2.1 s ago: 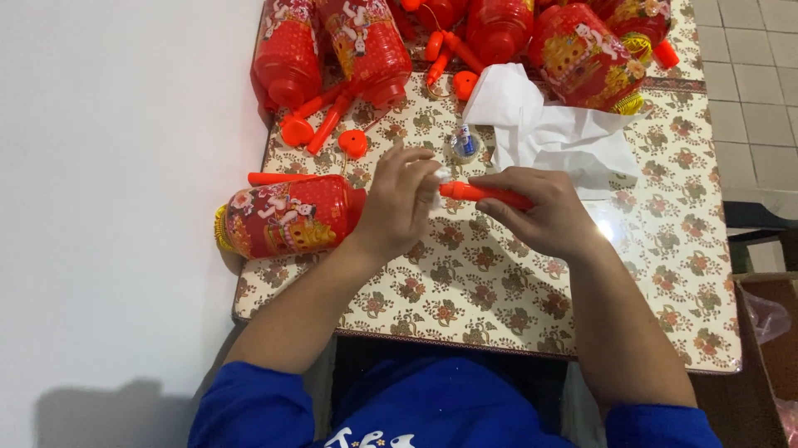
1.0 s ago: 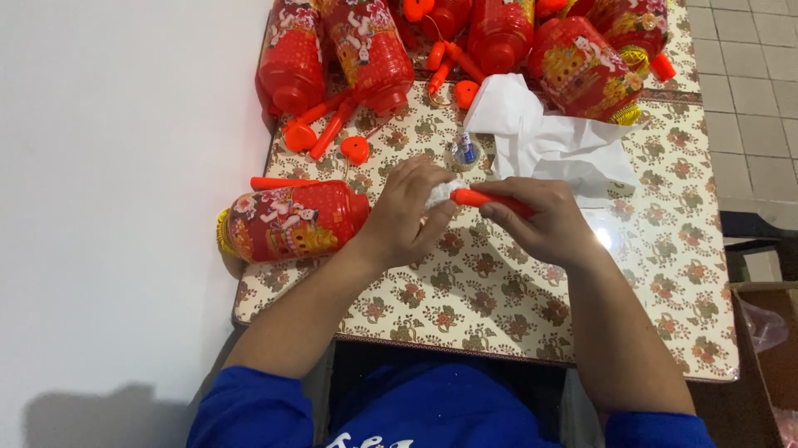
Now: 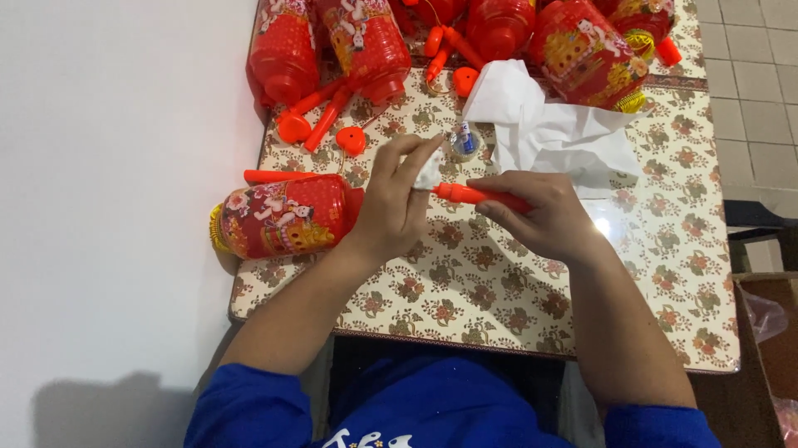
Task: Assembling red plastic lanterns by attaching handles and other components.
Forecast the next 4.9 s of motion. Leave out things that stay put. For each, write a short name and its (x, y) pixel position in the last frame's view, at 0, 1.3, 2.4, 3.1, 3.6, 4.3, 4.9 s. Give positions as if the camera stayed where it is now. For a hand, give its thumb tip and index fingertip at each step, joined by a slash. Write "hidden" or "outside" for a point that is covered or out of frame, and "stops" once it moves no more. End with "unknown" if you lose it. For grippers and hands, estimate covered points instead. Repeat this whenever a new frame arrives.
red plastic lantern handle stick: (481, 197) (483, 192) (478, 198) (473, 205) (480, 194) (475, 194) (464, 168)
small crumpled white tissue wad: (429, 173) (437, 183) (431, 191) (438, 187) (460, 190) (481, 195) (508, 175)
left hand: (419, 174)/(441, 141) (437, 180)/(443, 175) (447, 193)/(442, 182) (451, 197)/(438, 175) (444, 189)/(444, 177) (461, 196)/(456, 185) (433, 180)/(427, 170)
right hand: (477, 199)/(471, 185) (474, 195)/(473, 178) (466, 205)/(465, 185) (467, 215)/(465, 171) (471, 196)/(465, 179) (469, 195)/(472, 180) (500, 163)/(502, 162)

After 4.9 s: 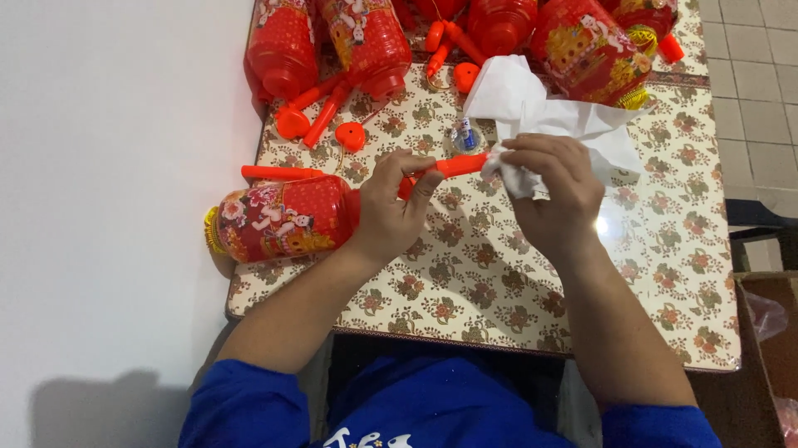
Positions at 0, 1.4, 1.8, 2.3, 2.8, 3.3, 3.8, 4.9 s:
red plastic lantern handle stick: (466, 164) (461, 192) (452, 173) (453, 175) (453, 180) (450, 169) (458, 178) (447, 169)
small crumpled white tissue wad: (511, 172) (471, 189) (488, 167) (472, 172) (467, 188) (493, 175) (479, 175) (485, 179)
left hand: (435, 177)/(429, 167) (415, 187)/(469, 180) (404, 165)/(451, 151) (405, 171)/(451, 160) (443, 182)/(451, 166) (422, 165)/(429, 150) (440, 181)/(441, 162) (417, 162)/(418, 154)
right hand: (504, 160)/(505, 159) (476, 192)/(468, 196) (482, 175)/(481, 161) (473, 179)/(471, 162) (461, 191)/(457, 170) (481, 178)/(482, 163) (470, 183)/(468, 166) (472, 184)/(473, 160)

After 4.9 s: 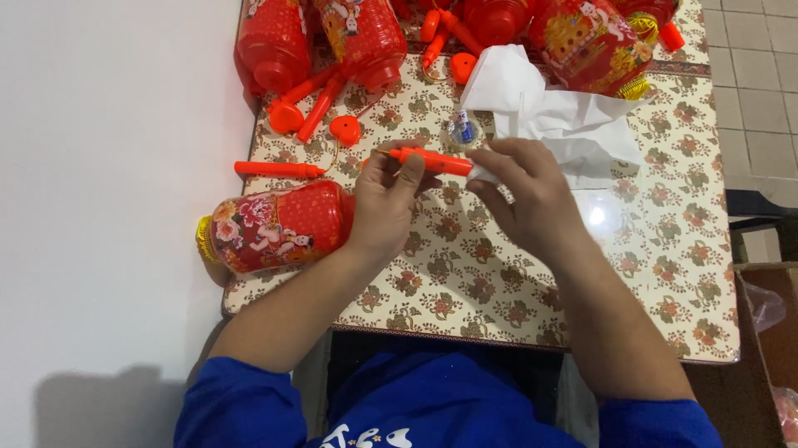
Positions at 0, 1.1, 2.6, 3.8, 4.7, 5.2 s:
red plastic lantern handle stick: (444, 163) (473, 167) (475, 176) (468, 173) (480, 170) (477, 171)
small crumpled white tissue wad: (483, 173) (528, 159) (508, 165) (474, 162) (461, 185) (466, 184)
left hand: (413, 157)/(414, 148) (450, 187)/(451, 152) (456, 200)/(463, 169) (447, 189)/(458, 164) (437, 185)/(456, 162) (437, 186)/(455, 170)
right hand: (470, 178)/(471, 153) (533, 158)/(512, 154) (507, 164)/(516, 167) (474, 177)/(466, 172) (454, 193)/(446, 191) (458, 188)/(447, 189)

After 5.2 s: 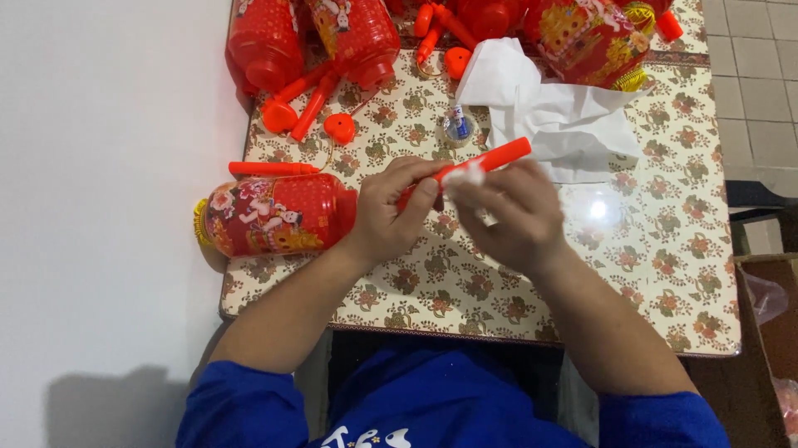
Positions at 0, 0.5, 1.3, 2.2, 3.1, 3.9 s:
red plastic lantern handle stick: (474, 167) (470, 177) (454, 153) (423, 198) (429, 204) (432, 205)
small crumpled white tissue wad: (463, 180) (472, 160) (497, 173) (421, 203) (439, 190) (436, 209)
left hand: (434, 183)/(452, 167) (456, 191)/(471, 165) (440, 187)/(453, 202) (409, 160)/(452, 143) (409, 166)/(455, 139) (411, 170)/(462, 152)
right hand: (455, 184)/(443, 185) (485, 164)/(470, 158) (473, 168)/(476, 154) (430, 212)/(427, 203) (439, 198)/(432, 189) (432, 214)/(426, 215)

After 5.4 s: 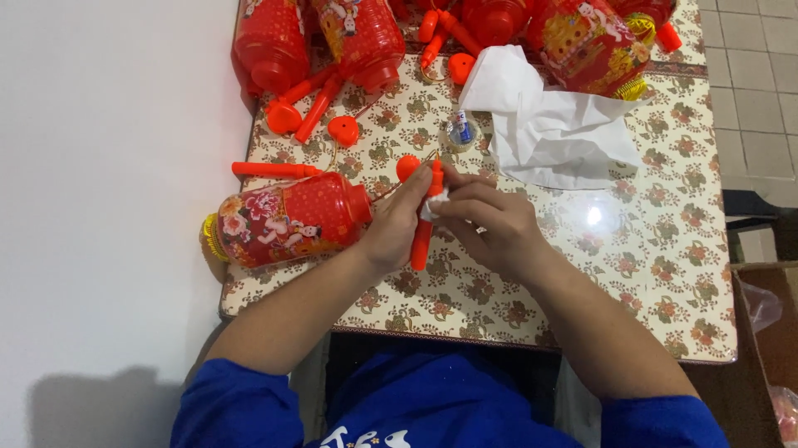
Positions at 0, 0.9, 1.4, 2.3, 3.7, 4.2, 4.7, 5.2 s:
red plastic lantern handle stick: (428, 215) (424, 205) (427, 206) (427, 200) (451, 200) (447, 189) (441, 193) (463, 220)
small crumpled white tissue wad: (434, 205) (428, 221) (430, 224) (432, 231) (457, 186) (458, 184) (487, 166) hidden
red floral lantern with gold base: (287, 220) (287, 220) (287, 220) (287, 220) (287, 220) (287, 220) (287, 220) (319, 228)
round red lantern cap with light unit: (408, 168) (408, 168) (408, 168) (408, 168) (408, 168) (408, 168) (408, 168) (439, 184)
left hand: (427, 164)/(464, 175) (420, 167)/(440, 159) (422, 169)/(441, 159) (426, 165)/(433, 154) (432, 175)/(451, 166) (428, 170)/(444, 163) (423, 164)/(440, 154) (475, 213)/(483, 197)
right hand: (435, 209)/(432, 211) (430, 227)/(424, 226) (427, 231)/(420, 231) (429, 241)/(423, 243) (462, 185)/(457, 184) (450, 191)/(451, 190) (492, 160)/(490, 156) (494, 218)/(467, 192)

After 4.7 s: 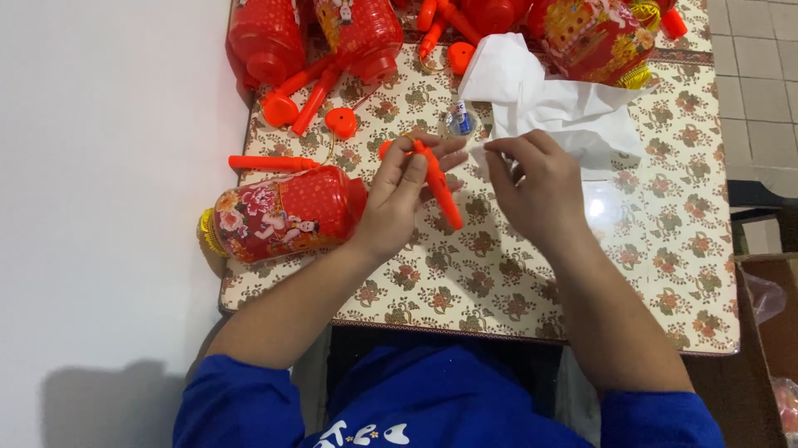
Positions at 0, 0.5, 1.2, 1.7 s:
red plastic lantern handle stick: (439, 185) (461, 212) (474, 284) (449, 229)
red floral lantern with gold base: (283, 214) (310, 218) (361, 209) (412, 170)
round red lantern cap with light unit: (388, 151) (432, 171) (490, 230) (518, 215)
left hand: (421, 156)/(437, 146) (473, 205)/(482, 189) (509, 264)/(518, 268) (447, 225)/(456, 217)
right hand: (491, 151)/(489, 147) (494, 211)/(466, 184) (488, 255)/(451, 232) (521, 227)/(510, 210)

